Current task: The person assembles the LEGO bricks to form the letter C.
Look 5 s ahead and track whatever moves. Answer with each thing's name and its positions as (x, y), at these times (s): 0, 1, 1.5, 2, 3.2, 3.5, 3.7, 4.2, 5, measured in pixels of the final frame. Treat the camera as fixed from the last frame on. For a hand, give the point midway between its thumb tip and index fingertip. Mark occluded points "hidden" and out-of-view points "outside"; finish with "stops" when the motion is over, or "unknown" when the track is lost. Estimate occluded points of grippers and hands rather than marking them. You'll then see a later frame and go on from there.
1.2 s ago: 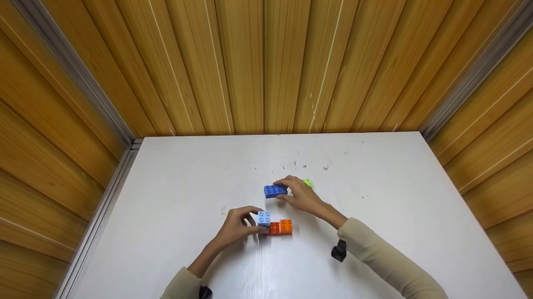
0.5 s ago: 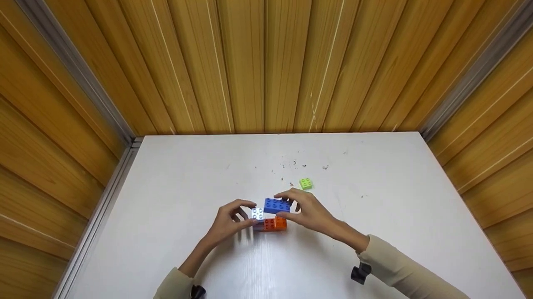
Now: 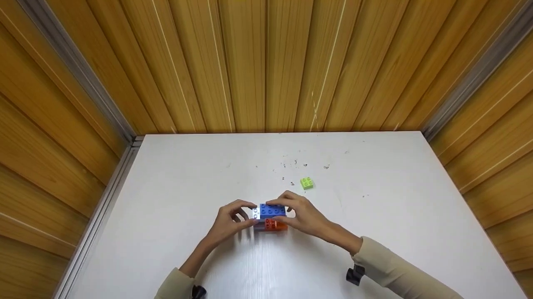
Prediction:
small lime green LEGO brick: (306, 183) (306, 183) (307, 183) (307, 182) (307, 191) (309, 195) (310, 197) (303, 206) (285, 213)
left hand: (261, 217) (262, 217) (261, 217) (261, 217) (261, 217) (262, 214) (266, 214) (274, 215) (274, 215)
right hand: (274, 214) (272, 216) (292, 193) (315, 183) (311, 193) (313, 197) (314, 200) (307, 210) (287, 219)

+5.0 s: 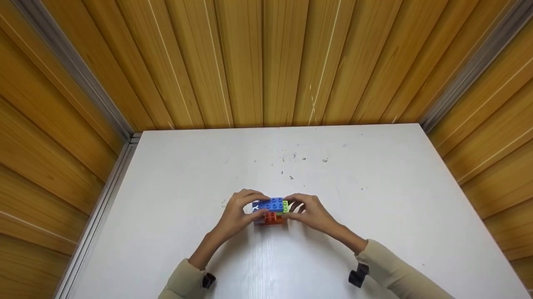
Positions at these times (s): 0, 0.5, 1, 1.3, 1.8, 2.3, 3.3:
multicolored LEGO assembly with orange base: (269, 218) (269, 218) (269, 218) (270, 218) (269, 218) (272, 219) (273, 236)
left hand: (274, 209) (274, 208) (274, 209) (274, 209) (274, 209) (267, 207) (270, 228)

